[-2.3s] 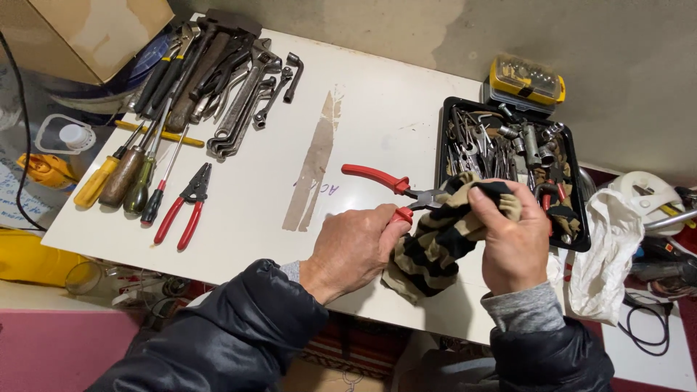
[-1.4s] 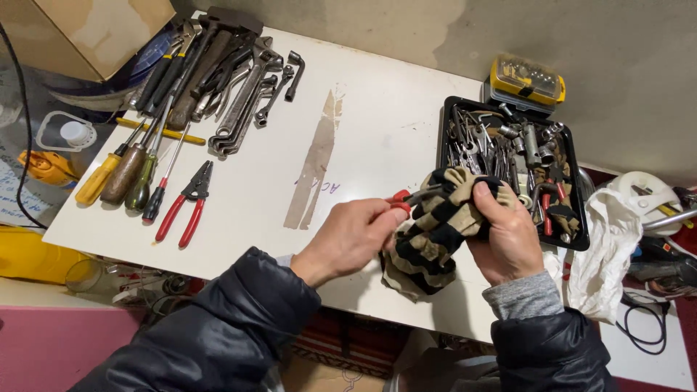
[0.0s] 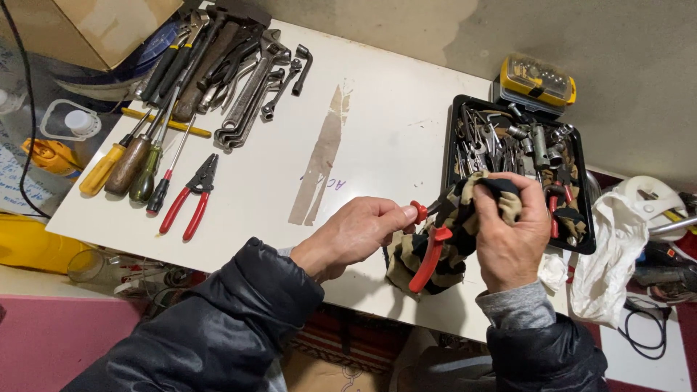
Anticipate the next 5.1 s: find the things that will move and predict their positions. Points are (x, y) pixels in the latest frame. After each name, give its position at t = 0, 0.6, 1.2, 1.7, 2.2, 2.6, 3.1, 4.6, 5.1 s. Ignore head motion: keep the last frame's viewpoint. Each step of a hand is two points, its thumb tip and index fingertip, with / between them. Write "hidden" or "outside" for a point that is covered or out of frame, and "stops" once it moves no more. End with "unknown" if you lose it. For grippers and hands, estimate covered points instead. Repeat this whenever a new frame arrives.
red-handled diagonal cutting pliers: (425, 223) (427, 227) (418, 228) (428, 222) (432, 223) (438, 223) (433, 223) (407, 223) (399, 221)
black and beige striped cloth: (452, 231) (451, 241) (445, 245) (454, 235) (450, 241) (450, 243) (466, 231) (435, 213) (430, 220)
left hand: (412, 208)/(407, 232) (417, 217)/(406, 239) (412, 219)/(401, 239) (415, 204)/(409, 230) (415, 205)/(416, 233) (441, 220)/(424, 239) (445, 221)/(444, 238) (408, 194)/(412, 222) (411, 199)/(404, 222)
right hand: (485, 184)/(500, 174) (470, 192)/(486, 183) (447, 202)/(448, 203) (489, 189)/(495, 187) (443, 210)/(457, 184) (462, 199)/(468, 180) (468, 195)/(473, 184) (428, 203)/(435, 185) (417, 215)/(418, 195)

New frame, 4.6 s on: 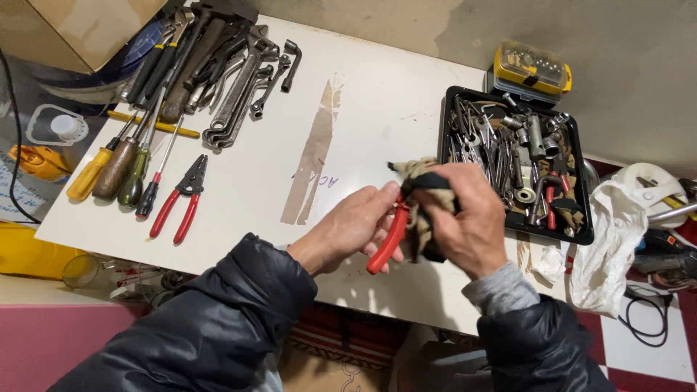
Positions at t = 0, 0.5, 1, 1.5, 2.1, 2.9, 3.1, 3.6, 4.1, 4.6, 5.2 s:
red-handled diagonal cutting pliers: (397, 216) (390, 214) (389, 212) (384, 206) (396, 208) (398, 206) (396, 208) (398, 211) (399, 211) (406, 209) (400, 210)
black and beige striped cloth: (426, 205) (420, 212) (429, 215) (408, 214) (441, 194) (436, 193) (429, 199) (428, 205) (428, 205) (442, 201) (441, 205)
left hand: (397, 186)/(403, 215) (400, 191)/(395, 215) (404, 210)/(396, 216) (387, 221)/(382, 200) (399, 236)/(403, 222) (399, 228)/(401, 227) (396, 227)/(400, 225) (399, 229)/(403, 230) (398, 228)/(400, 226) (420, 242)/(407, 224) (414, 240)/(405, 212)
right hand: (419, 194)/(426, 176) (408, 207)/(408, 187) (412, 206)/(412, 182) (404, 208)/(402, 186) (452, 181)/(451, 155) (442, 170)/(446, 154) (428, 178)/(432, 159) (420, 186)/(428, 166) (413, 182)/(426, 163) (439, 168)/(454, 153) (424, 181)/(434, 162)

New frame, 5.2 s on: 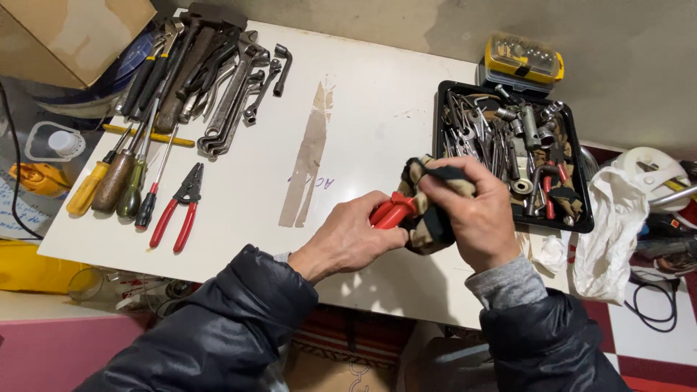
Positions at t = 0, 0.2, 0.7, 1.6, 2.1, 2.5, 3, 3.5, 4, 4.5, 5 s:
black and beige striped cloth: (433, 203) (441, 203) (445, 202) (434, 181) (428, 184) (422, 190) (426, 192) (429, 186) (431, 185) (418, 194) (416, 197)
left hand: (408, 239)/(399, 212) (413, 241)/(400, 215) (418, 231)/(409, 228) (414, 229)/(396, 221) (414, 235)/(400, 229) (412, 235)/(397, 230) (400, 237)/(391, 228) (400, 237)/(384, 228) (415, 241)/(397, 232) (404, 248)/(391, 235) (404, 244)/(390, 230)
right hand: (415, 180)/(425, 161) (444, 163)/(450, 156) (450, 167)/(458, 153) (412, 211)/(440, 156) (414, 203)/(420, 169) (406, 206)/(408, 177) (415, 202)/(422, 174) (423, 190)/(428, 167) (431, 187)/(438, 165) (417, 204)/(415, 181) (417, 215)/(410, 188)

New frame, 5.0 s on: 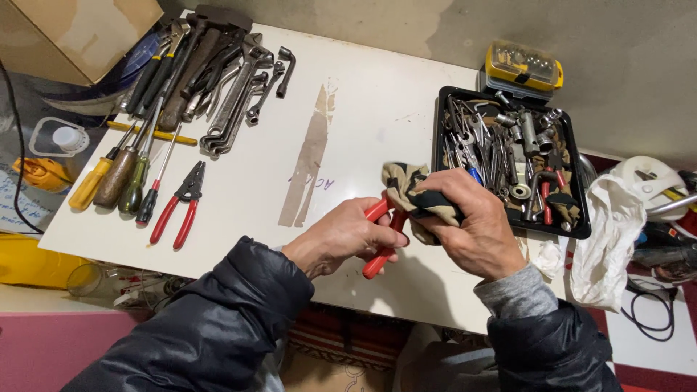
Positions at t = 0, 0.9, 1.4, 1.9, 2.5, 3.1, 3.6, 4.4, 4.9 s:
red-handled diagonal cutting pliers: (390, 215) (393, 206) (389, 213) (395, 214) (401, 227) (400, 228) (387, 246) (392, 228) (386, 201)
black and beige striped cloth: (418, 197) (432, 189) (418, 194) (435, 193) (435, 204) (433, 207) (432, 234) (430, 216) (432, 199)
left hand: (405, 244)/(391, 229) (409, 234)/(396, 223) (405, 241)/(392, 230) (413, 246)/(400, 233) (412, 263)/(400, 248) (411, 260)/(400, 248) (395, 282)/(386, 263) (375, 265)/(385, 221) (389, 224)/(389, 220)
right hand: (419, 215)/(412, 188) (431, 196)/(438, 169) (410, 213)/(409, 183) (432, 195)/(435, 167) (415, 196)/(425, 167) (415, 204)/(428, 175) (420, 248)/(409, 207) (410, 210)/(419, 182) (424, 183)/(434, 167)

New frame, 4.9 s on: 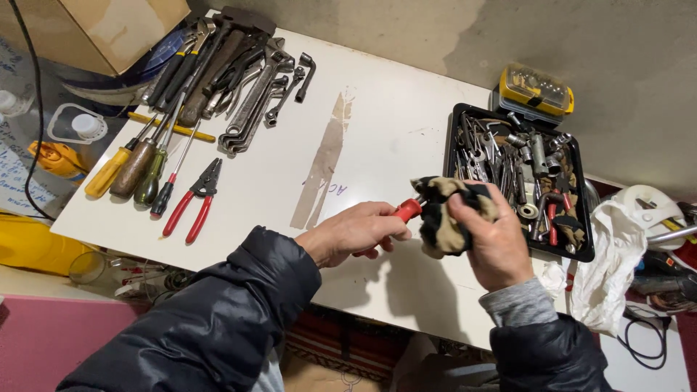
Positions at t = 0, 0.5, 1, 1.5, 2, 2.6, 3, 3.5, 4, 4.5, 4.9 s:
red-handled diagonal cutting pliers: (404, 213) (412, 227) (413, 224) (407, 222) (401, 219) (409, 232) (421, 231) (414, 230) (417, 225) (408, 218) (420, 207)
black and beige striped cloth: (450, 215) (459, 207) (446, 211) (459, 211) (430, 220) (447, 221) (465, 211) (453, 224) (467, 217) (437, 228) (458, 219)
left hand: (407, 236)/(405, 232) (420, 255)/(410, 247) (418, 254)/(412, 247) (416, 244)/(415, 244) (403, 253)/(411, 244) (401, 263)/(418, 253) (422, 256)/(434, 246) (402, 261)/(417, 247) (410, 252)/(422, 243) (410, 245)/(415, 241) (421, 226)/(430, 215)
right hand: (443, 198)/(453, 183) (449, 187)/(468, 180) (426, 204)/(451, 179) (458, 194)/(469, 183) (419, 217)/(428, 196) (430, 222)/(443, 192) (465, 186)/(478, 174) (444, 203)/(453, 186) (467, 194)/(476, 183) (423, 216)/(432, 200) (476, 195)/(476, 186)

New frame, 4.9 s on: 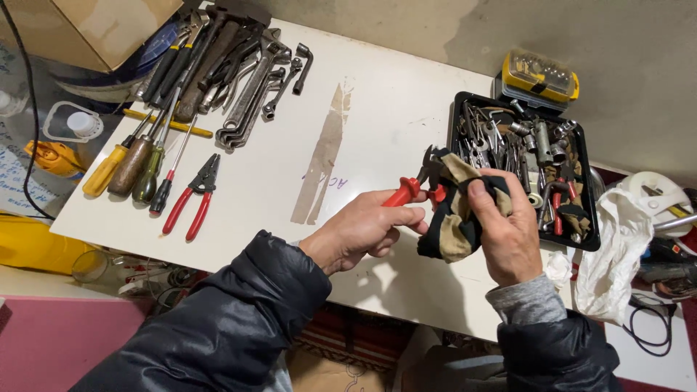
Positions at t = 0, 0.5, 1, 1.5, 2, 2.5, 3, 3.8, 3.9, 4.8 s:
red-handled diagonal cutting pliers: (419, 196) (411, 188) (416, 205) (406, 193) (399, 188) (400, 189) (408, 198) (419, 190) (420, 191) (431, 194)
black and beige striped cloth: (458, 207) (447, 206) (480, 192) (441, 221) (433, 226) (438, 225) (425, 226) (434, 230) (441, 233) (439, 240)
left hand: (420, 216)/(429, 204) (418, 195)/(421, 196) (421, 216)/(423, 217) (414, 198)/(417, 204) (408, 194)/(407, 208) (409, 199)/(406, 215) (416, 209)/(413, 215) (423, 184)/(407, 224) (420, 181)/(417, 228) (426, 184)/(412, 224)
right hand: (476, 182)/(476, 174) (446, 201)/(458, 180) (520, 175)/(494, 166) (440, 209)/(444, 192) (457, 217)/(456, 207) (463, 205)/(466, 197) (453, 205)/(456, 196) (441, 191)/(436, 174) (448, 187)/(433, 219) (475, 178)/(433, 186)

